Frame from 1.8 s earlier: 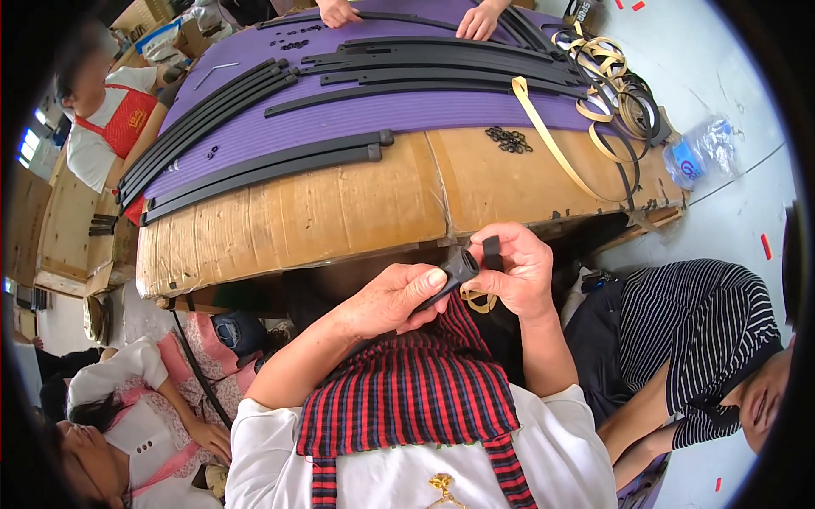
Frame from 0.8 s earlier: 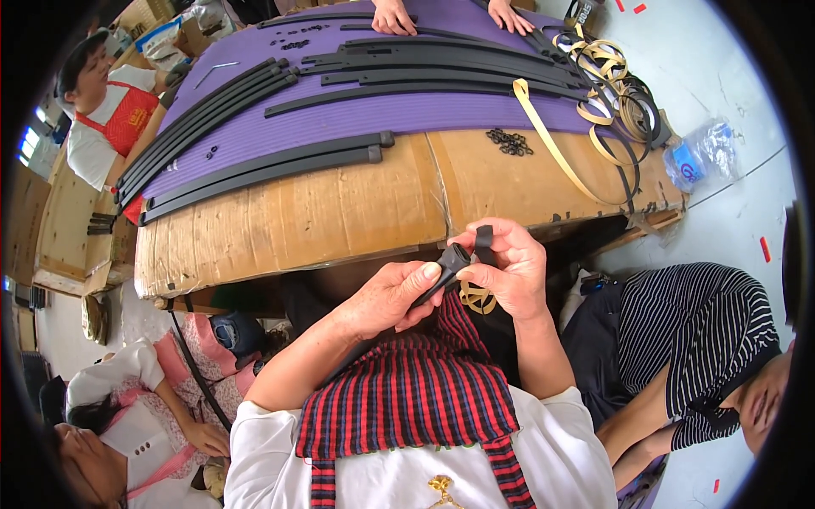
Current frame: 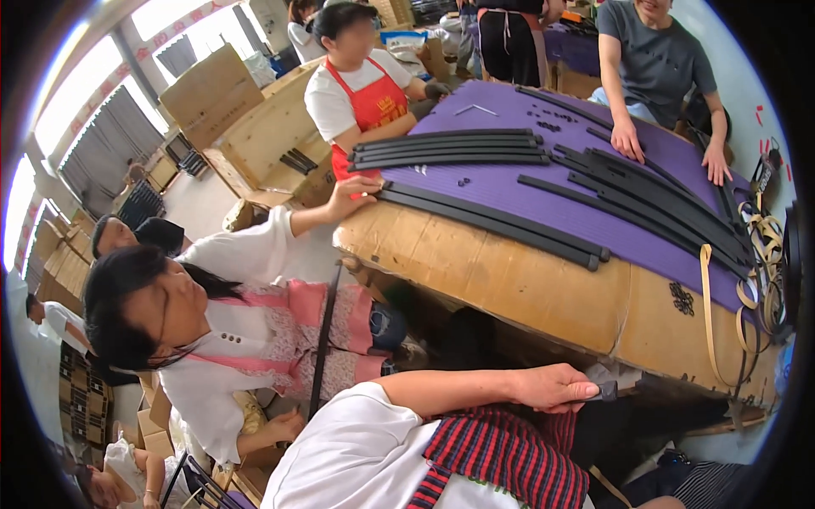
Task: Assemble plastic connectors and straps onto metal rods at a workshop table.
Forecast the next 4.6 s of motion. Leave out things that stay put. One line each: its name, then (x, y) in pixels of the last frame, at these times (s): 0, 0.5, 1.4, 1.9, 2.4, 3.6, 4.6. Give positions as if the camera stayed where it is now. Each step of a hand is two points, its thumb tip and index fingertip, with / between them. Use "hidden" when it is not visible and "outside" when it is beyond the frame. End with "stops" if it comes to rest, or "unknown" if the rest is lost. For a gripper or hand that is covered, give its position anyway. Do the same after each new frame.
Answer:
black metal rod with end caps: (593, 392) (596, 395) (520, 255) (543, 270) (547, 264) (553, 268) (559, 273)
black strap with yellow backing: (606, 486) (607, 495) (633, 405) (653, 392) (657, 389) (677, 392) (678, 365)
left hand: (597, 385)/(569, 411) (595, 388)/(569, 410) (350, 182)/(380, 189) (421, 223)/(441, 224) (464, 231)/(460, 230) (597, 297)/(602, 282) (633, 310)/(636, 300)
right hand: (638, 327)/(637, 299) (680, 329)/(677, 302) (655, 359)/(666, 338) (647, 320)/(655, 299) (649, 313)/(656, 291) (684, 313)/(700, 283) (673, 313)/(678, 291)

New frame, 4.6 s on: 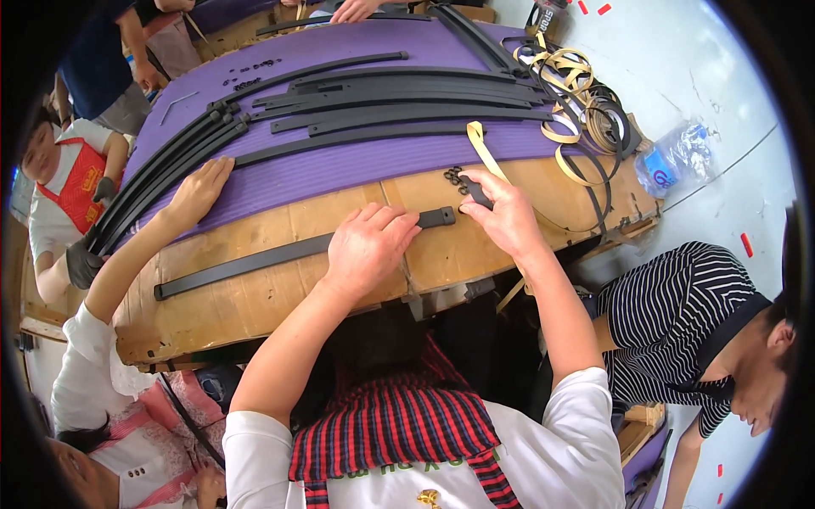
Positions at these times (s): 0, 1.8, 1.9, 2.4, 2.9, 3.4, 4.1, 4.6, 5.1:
black strap with yellow backing: (509, 248) (493, 246) (492, 245) (504, 262) (502, 268) stops
left hand: (414, 231)/(411, 219) (412, 236)/(411, 220) (412, 236)/(411, 220) (413, 227)/(409, 212) (430, 218)/(440, 196) (427, 220)/(439, 201) (428, 220)/(439, 201) (426, 219)/(437, 203) (433, 213)/(431, 200)
right hand: (470, 201)/(465, 176) (456, 219)/(452, 190) (456, 220)/(452, 190) (475, 201)/(481, 178) stops

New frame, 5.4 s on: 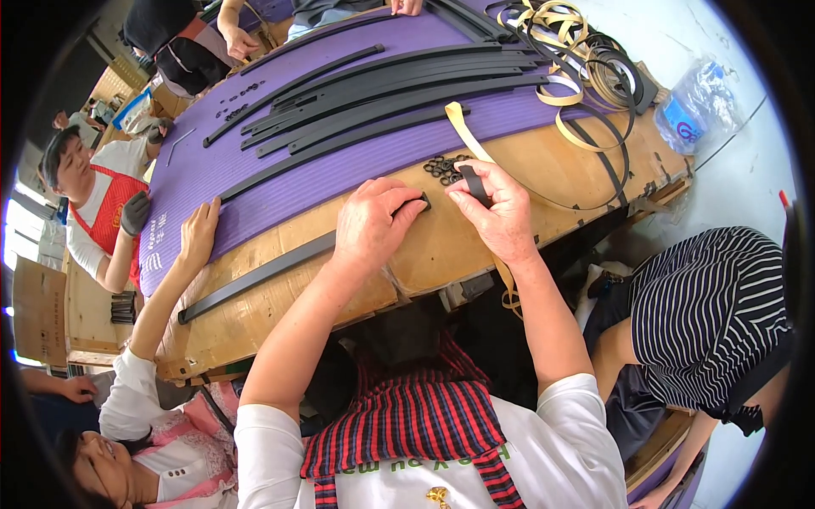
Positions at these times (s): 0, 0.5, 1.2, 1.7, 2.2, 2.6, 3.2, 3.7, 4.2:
black strap with yellow backing: (500, 267) (501, 267) (501, 266) (483, 303) (462, 343) (453, 350) (484, 313) stops
left hand: (419, 208)/(413, 196) (419, 206)/(414, 194) (416, 210)/(410, 190) (419, 272)/(410, 249) (432, 327)/(433, 314) (425, 317)/(426, 294) (418, 211)/(420, 180) (418, 209)/(421, 177) (407, 208)/(400, 173)
right hand: (455, 194)/(459, 168) (455, 194)/(459, 172) (455, 194)/(458, 171) (465, 253)/(451, 231) (449, 321)/(459, 263) (448, 323)/(445, 318) (483, 280)/(475, 281) stops

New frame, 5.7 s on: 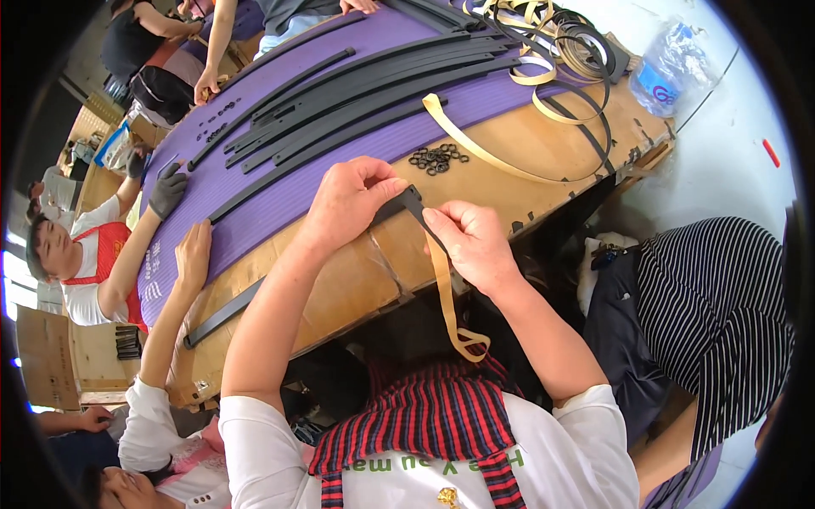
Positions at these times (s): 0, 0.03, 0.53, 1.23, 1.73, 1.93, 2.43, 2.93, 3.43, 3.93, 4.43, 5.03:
black metal rod with end caps: (301, 260) (301, 260) (301, 260) (301, 260) (301, 260) (297, 265) (288, 262) (271, 275) (277, 303) (300, 330) (311, 302) (289, 307)
black strap with yellow backing: (443, 280) (443, 278) (439, 271) (437, 272) (442, 274) (442, 273) (440, 272) (468, 344) (436, 324) (483, 356) (513, 369) (476, 341)
left hand: (400, 187)/(389, 185) (401, 185)/(389, 183) (403, 177)/(392, 182) (408, 182)/(397, 187) (412, 182)/(401, 181) (409, 188)/(402, 187) (399, 203)/(399, 179) (390, 252)/(374, 205) (410, 297)/(370, 253) (468, 363)/(440, 351) (466, 324)/(438, 294) (405, 330)/(374, 323)
right hand: (425, 217)/(426, 231) (424, 214)/(426, 228) (422, 204)/(425, 223) (423, 210)/(431, 227) (424, 210)/(433, 224) (424, 207)/(432, 222) (423, 207)/(426, 217) (412, 247)/(406, 245) (410, 297)/(412, 290) (435, 256)/(427, 274) (453, 348)/(476, 290) (423, 364)/(431, 329)

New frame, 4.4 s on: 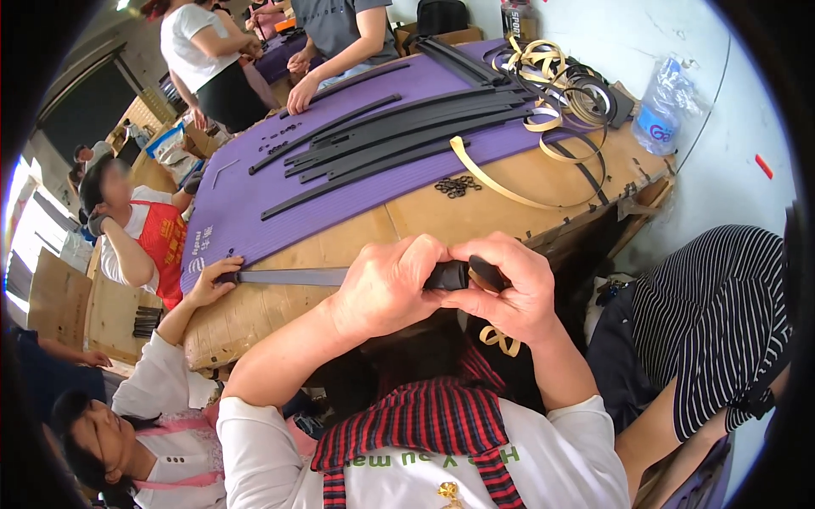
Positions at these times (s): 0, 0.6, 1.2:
black metal rod with end caps: (344, 276) (320, 281) (314, 285)
black strap with yellow backing: (490, 318) (460, 284) (489, 295)
left hand: (460, 295)/(439, 260) (413, 291)/(390, 279) (408, 290)/(388, 282)
right hand: (445, 299)/(461, 248) (421, 308)/(427, 265) (455, 329)/(470, 241)

